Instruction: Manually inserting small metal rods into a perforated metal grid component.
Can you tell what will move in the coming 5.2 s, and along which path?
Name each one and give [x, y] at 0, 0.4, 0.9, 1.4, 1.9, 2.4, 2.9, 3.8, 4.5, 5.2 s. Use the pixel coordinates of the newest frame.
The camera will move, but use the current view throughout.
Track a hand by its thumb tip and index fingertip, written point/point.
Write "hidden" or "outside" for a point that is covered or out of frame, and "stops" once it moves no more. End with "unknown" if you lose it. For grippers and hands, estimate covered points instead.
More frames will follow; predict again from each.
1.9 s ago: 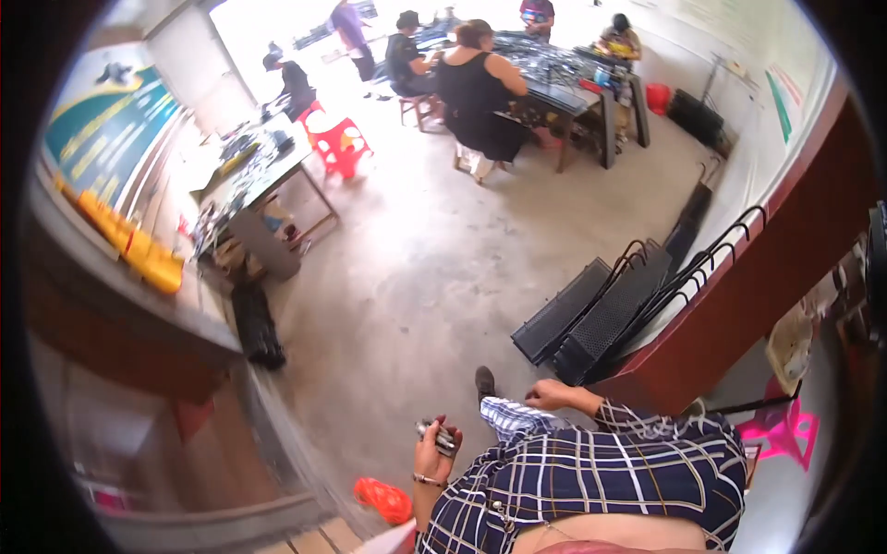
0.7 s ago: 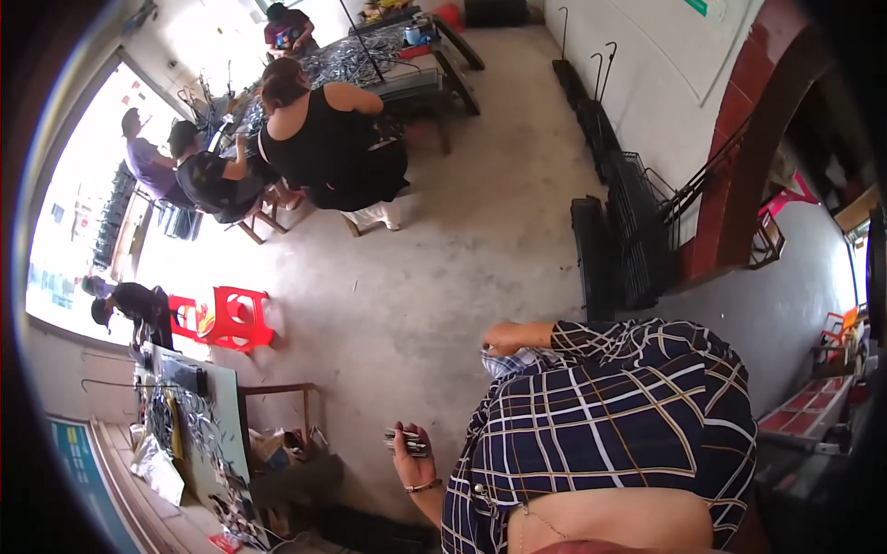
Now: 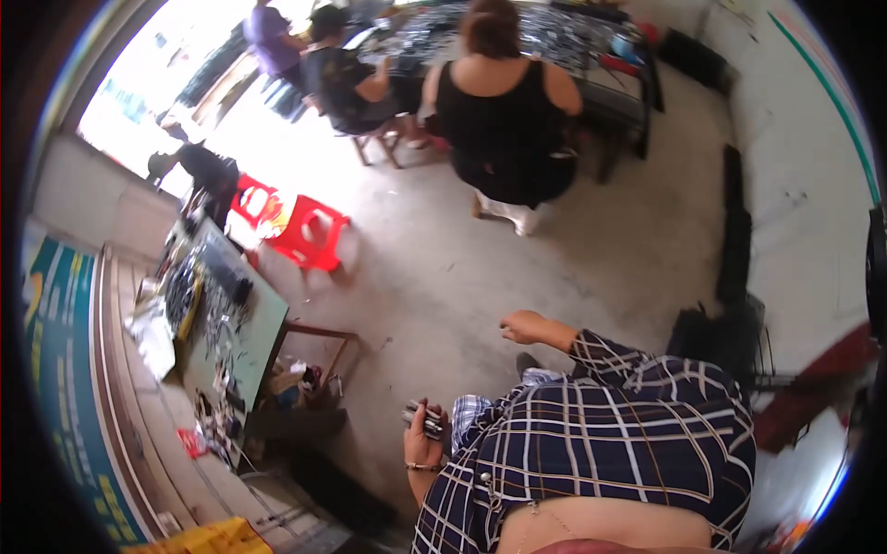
bundle of small metal rods: [425, 420] [384, 364] [326, 343] [289, 289] [268, 267] [245, 265] [234, 234] [228, 230] [228, 228] [232, 222]
left hand: [415, 409]/[420, 403] [378, 351]/[387, 345] [322, 333]/[328, 329] [283, 281]/[288, 279] [264, 261]/[268, 258] [243, 261]/[245, 258] [232, 231]/[234, 228] [226, 227]/[228, 224] [226, 224]/[228, 222] [230, 219]/[232, 217]
right hand: [505, 338]/[504, 331] [492, 318]/[493, 311] [419, 293]/[422, 289] [367, 237]/[368, 234] [340, 226]/[345, 224] [317, 220]/[323, 218] [299, 199]/[303, 200] [306, 195]/[310, 195] [307, 198]/[311, 198] [311, 192]/[316, 193]

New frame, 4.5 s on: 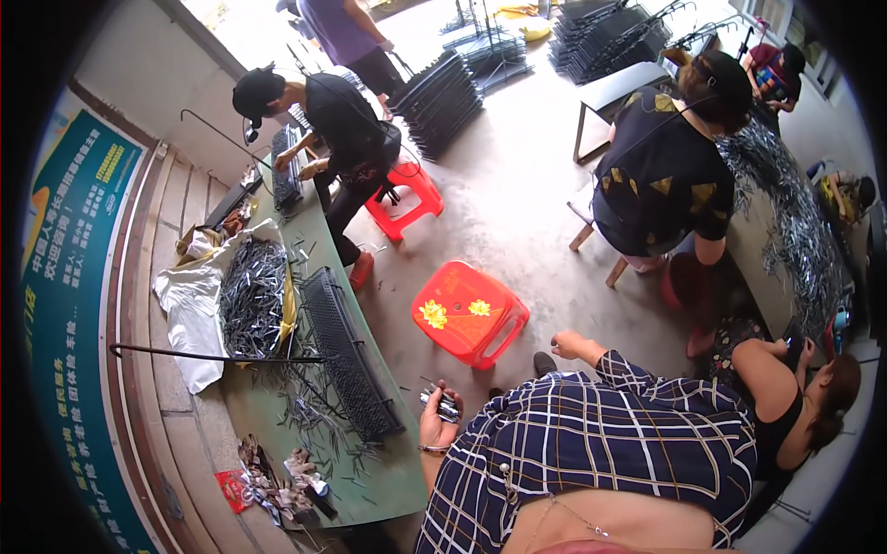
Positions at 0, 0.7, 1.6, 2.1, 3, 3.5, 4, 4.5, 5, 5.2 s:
bundle of small metal rods: [442, 404] [454, 400] [467, 398] [461, 399] [450, 404] [397, 447] [396, 470] [383, 455] [357, 437] [373, 424]
red plastic stool with yellow flowers: [468, 313] [468, 313] [468, 313] [468, 313] [453, 318] [443, 304] stops
left hand: [436, 390]/[440, 385] [447, 387]/[451, 381] [460, 385]/[464, 380] [457, 385]/[459, 379] [443, 395]/[445, 386] [386, 440]/[388, 433] [381, 463]/[382, 455] [371, 447]/[373, 441] [345, 427]/[346, 416] [367, 417]/[369, 408]
right hand: [552, 353]/[555, 348] [564, 351]/[565, 348] [574, 348]/[577, 347] [576, 335]/[576, 333] [470, 325]/[470, 325] [312, 348]/[301, 341] [369, 380]/[367, 374] [377, 370]/[377, 367] [372, 376]/[371, 373] [376, 386]/[380, 384]

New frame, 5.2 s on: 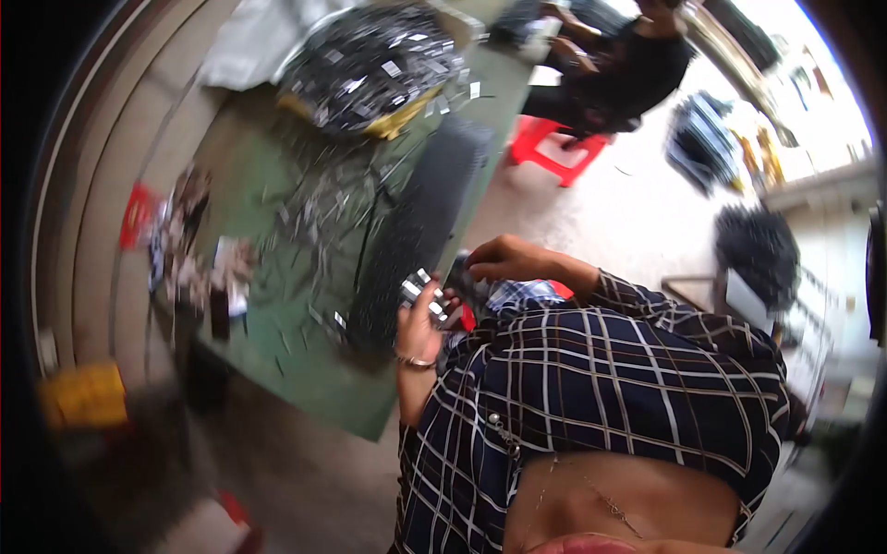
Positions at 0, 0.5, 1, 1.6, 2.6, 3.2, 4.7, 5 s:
bundle of small metal rods: [428, 296] [424, 295] [459, 279] [466, 278] [452, 266] stops
left hand: [433, 286]/[439, 278] [426, 279]/[429, 272] [458, 266]/[457, 261] [462, 263]/[462, 257] [445, 255]/[449, 249] [448, 252]/[452, 246] [453, 255]/[455, 249] [455, 255]/[457, 250]
right hand: [474, 272]/[469, 270] [414, 275]/[412, 276] [451, 256]/[446, 259] [455, 234]/[444, 237] [474, 252]/[462, 249] [414, 216]/[406, 209] [404, 213]/[397, 208] [409, 221]/[399, 217]

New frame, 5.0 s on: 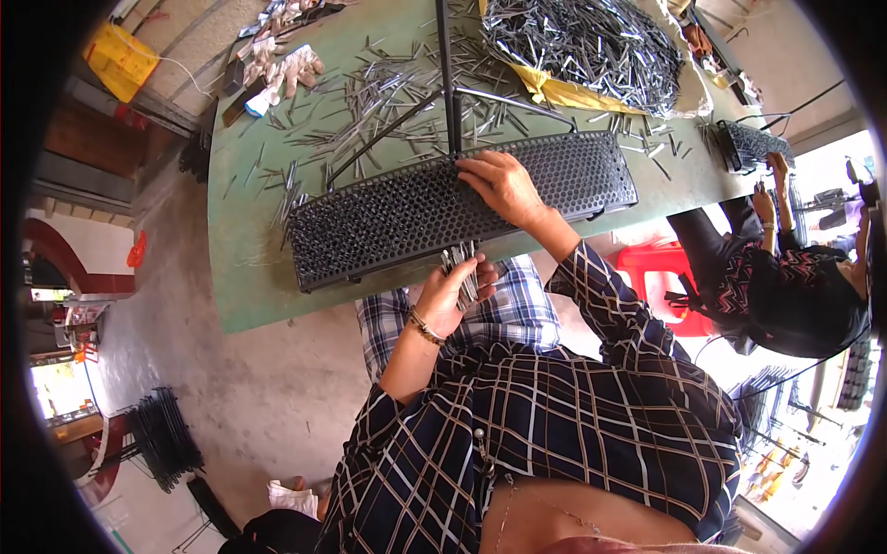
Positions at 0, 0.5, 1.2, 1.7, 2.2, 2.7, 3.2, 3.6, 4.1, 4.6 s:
right hand: [468, 176]/[464, 161] [474, 230]/[475, 224] [490, 153]/[487, 143] [484, 176]/[482, 165] [483, 235]/[483, 230] [498, 277]/[485, 261] [511, 165]/[509, 155] [494, 154]/[494, 146] [489, 187]/[490, 178] [497, 256]/[489, 241]

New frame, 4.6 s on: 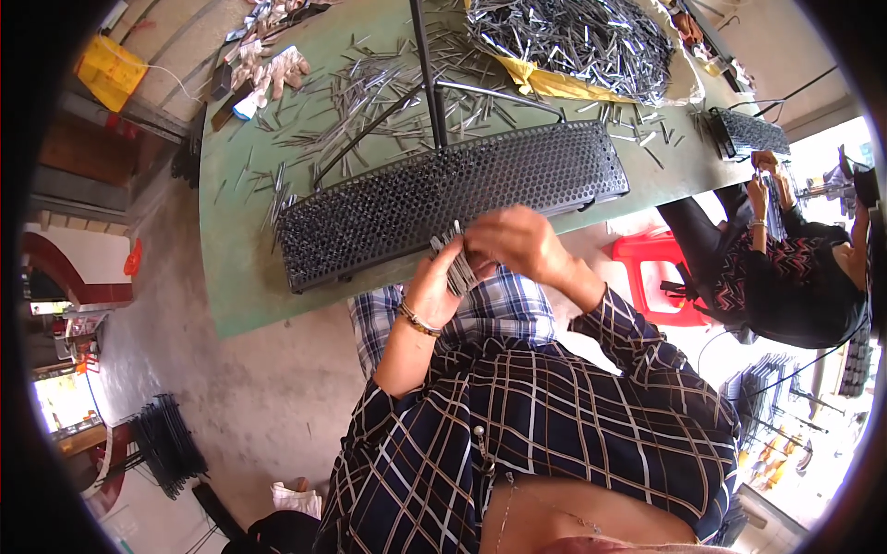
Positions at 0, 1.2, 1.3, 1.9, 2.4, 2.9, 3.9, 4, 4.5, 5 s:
left hand: [458, 240]/[474, 237] [479, 257]/[487, 249] [479, 256]/[487, 248] [471, 245]/[483, 239] [469, 250]/[479, 247] [470, 251]/[477, 248] [467, 243]/[468, 235] [468, 243]/[469, 233] [467, 241]/[474, 237] [468, 247]/[472, 242]
right hand: [483, 250]/[474, 235] [478, 162]/[474, 149] [477, 165]/[472, 152] [489, 178]/[488, 177] [469, 156]/[469, 146] [462, 164]/[461, 154] [469, 233]/[468, 228] [472, 233]/[470, 230] [477, 153]/[479, 138] [468, 170]/[468, 160]

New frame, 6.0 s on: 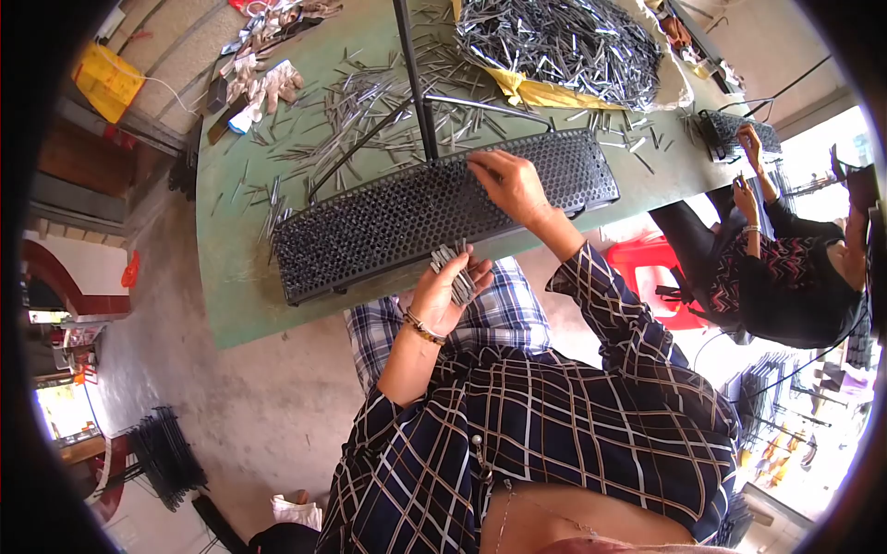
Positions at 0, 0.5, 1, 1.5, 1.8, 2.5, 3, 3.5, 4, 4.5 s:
right hand: [476, 169]/[474, 159] [463, 234]/[466, 228] [444, 174]/[445, 164] [441, 198]/[443, 190] [454, 237]/[457, 234] [452, 178]/[450, 168] [448, 235]/[451, 229] [454, 179]/[455, 173] [443, 200]/[445, 191] [466, 177]/[469, 170]

